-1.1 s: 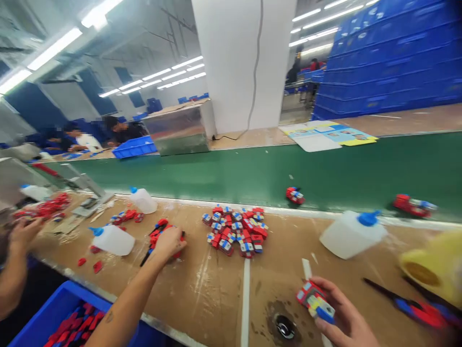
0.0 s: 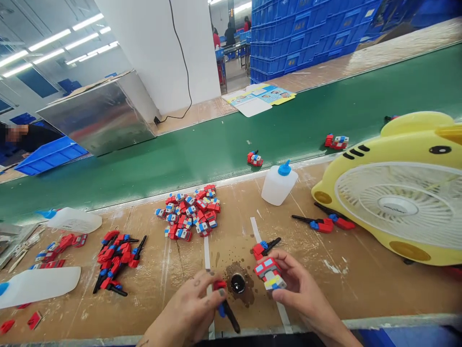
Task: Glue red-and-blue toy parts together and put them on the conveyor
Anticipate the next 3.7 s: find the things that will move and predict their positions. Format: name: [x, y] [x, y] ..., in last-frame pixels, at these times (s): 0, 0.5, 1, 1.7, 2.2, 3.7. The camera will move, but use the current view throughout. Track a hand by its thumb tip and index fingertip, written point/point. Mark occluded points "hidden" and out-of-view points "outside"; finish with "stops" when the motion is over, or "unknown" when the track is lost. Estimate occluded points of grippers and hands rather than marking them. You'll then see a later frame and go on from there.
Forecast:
red toy robot body: [269, 274] [270, 276] [260, 278] [263, 281] [246, 276] [184, 245]
red-and-blue toy arm with black gun: [224, 303] [234, 302] [233, 299] [237, 303] [223, 269] [201, 236]
left hand: [209, 301]/[227, 294] [231, 309]/[238, 306] [221, 298]/[240, 298] [220, 302]/[242, 302] [227, 285]/[226, 261] [172, 243]/[207, 242]
right hand: [274, 291]/[267, 258] [277, 295]/[268, 261] [262, 296]/[260, 262] [263, 299]/[261, 264] [244, 295]/[248, 262] [267, 264]/[266, 259]

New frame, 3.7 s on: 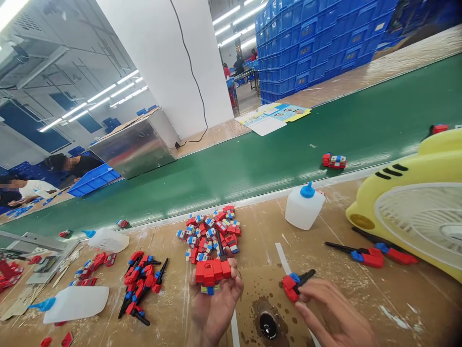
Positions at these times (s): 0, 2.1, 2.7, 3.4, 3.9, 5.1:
red toy robot body: [208, 274] [297, 169] stops
red toy robot body: hidden hidden [279, 314] [296, 306] [300, 308] [239, 271]
red-and-blue toy arm with black gun: [224, 265] [241, 189] stops
red-and-blue toy arm with black gun: hidden hidden [195, 315] [254, 346] [258, 340] [229, 250]
left hand: [194, 269]/[229, 271] [158, 294]/[156, 291] [199, 344]/[210, 320] outside outside [255, 276]/[230, 246]

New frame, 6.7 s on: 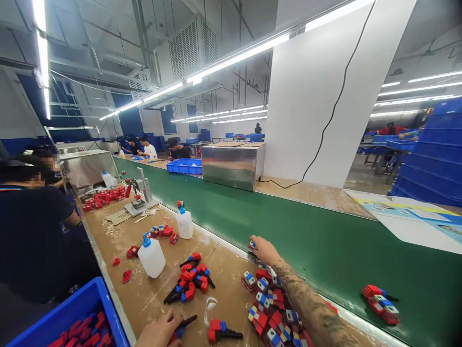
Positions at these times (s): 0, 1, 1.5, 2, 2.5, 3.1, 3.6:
red toy robot body: [253, 245] hidden hidden hidden hidden hidden outside
red-and-blue toy arm with black gun: [180, 329] outside outside outside outside outside outside
left hand: [171, 346]/[184, 324] outside outside outside outside outside outside

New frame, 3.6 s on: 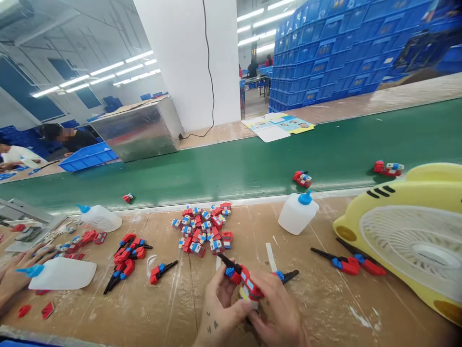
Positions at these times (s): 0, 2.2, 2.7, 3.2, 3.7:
red toy robot body: [250, 284] [251, 187] stops
red toy robot body: hidden [284, 269] [294, 287] [296, 296] [292, 298]
red-and-blue toy arm with black gun: [232, 272] [252, 182] stops
red-and-blue toy arm with black gun: [161, 271] [161, 280] [200, 291] [243, 324] [242, 319]
left hand: [247, 299]/[238, 263] [159, 289]/[160, 284] [196, 303]/[205, 277] [240, 331]/[249, 336] [238, 323]/[251, 330]
right hand: [250, 299]/[249, 278] [289, 280]/[269, 258] [303, 296]/[281, 271] [315, 306]/[293, 277] [313, 306]/[292, 277]

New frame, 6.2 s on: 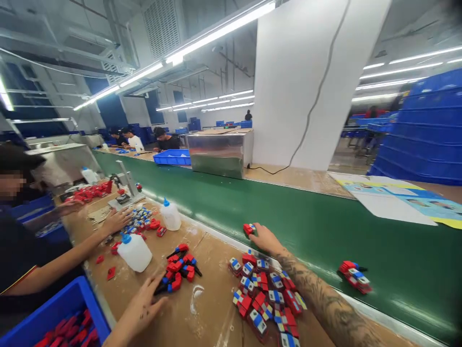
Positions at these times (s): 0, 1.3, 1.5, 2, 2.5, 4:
red toy robot body: [250, 229] outside outside outside outside outside
red-and-blue toy arm with black gun: [165, 283] outside outside outside outside outside
left hand: [166, 291]/[169, 270] outside outside outside outside outside
right hand: [251, 233]/[252, 227] outside outside unknown

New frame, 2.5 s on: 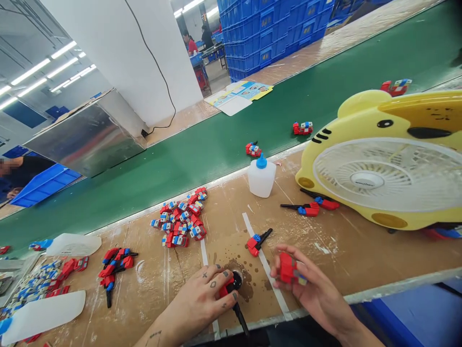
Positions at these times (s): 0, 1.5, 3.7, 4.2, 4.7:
red toy robot body: [289, 268] [216, 258] [216, 166] stops
red-and-blue toy arm with black gun: [231, 295] [199, 245] [216, 162] stops
red-and-blue toy arm with black gun: hidden hidden [130, 283] [160, 292] [232, 298]
left hand: [225, 297]/[240, 295] [217, 258]/[195, 235] [131, 295]/[136, 281] [157, 296]/[164, 283] [233, 300]/[239, 296]
right hand: [297, 261]/[277, 250] [214, 262]/[198, 248] unknown

